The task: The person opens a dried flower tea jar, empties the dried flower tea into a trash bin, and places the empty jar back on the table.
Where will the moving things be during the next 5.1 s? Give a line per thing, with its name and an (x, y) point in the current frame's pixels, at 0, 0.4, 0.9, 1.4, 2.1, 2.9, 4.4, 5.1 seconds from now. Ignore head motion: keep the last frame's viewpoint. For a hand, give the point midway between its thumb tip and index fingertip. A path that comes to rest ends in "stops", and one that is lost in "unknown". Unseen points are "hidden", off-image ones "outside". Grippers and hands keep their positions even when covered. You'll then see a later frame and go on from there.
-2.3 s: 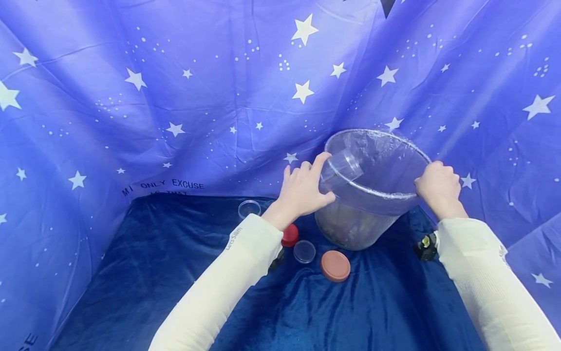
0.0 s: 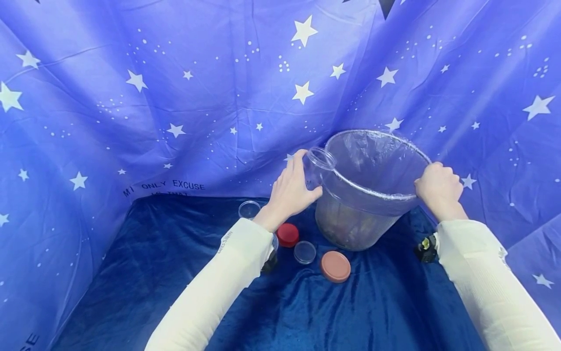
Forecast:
clear plastic jar: (315, 169) (304, 164) (294, 159) (281, 159) (260, 160) (243, 169) (226, 202) (227, 218)
left hand: (321, 168) (311, 164) (300, 159) (288, 159) (265, 160) (248, 169) (232, 203) (232, 218)

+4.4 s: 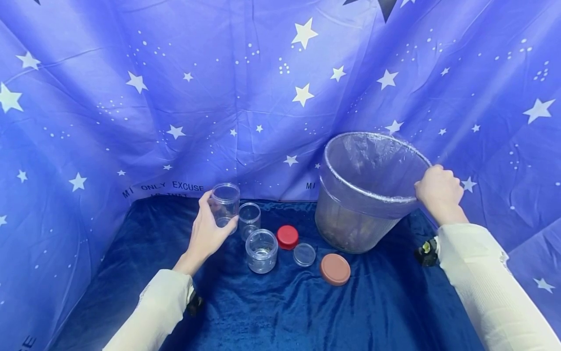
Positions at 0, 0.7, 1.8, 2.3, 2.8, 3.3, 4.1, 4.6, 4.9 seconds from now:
clear plastic jar: (225, 204) (226, 220) (221, 231) (223, 237) (224, 235) (221, 238) stops
left hand: (232, 205) (231, 220) (225, 233) (227, 238) (228, 236) (229, 237) (230, 240) stops

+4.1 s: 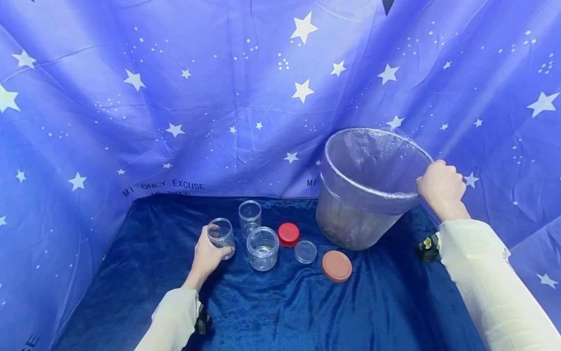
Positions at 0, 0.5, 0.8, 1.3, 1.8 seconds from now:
left hand: (231, 238) (231, 239) (231, 239) (225, 238) (220, 227)

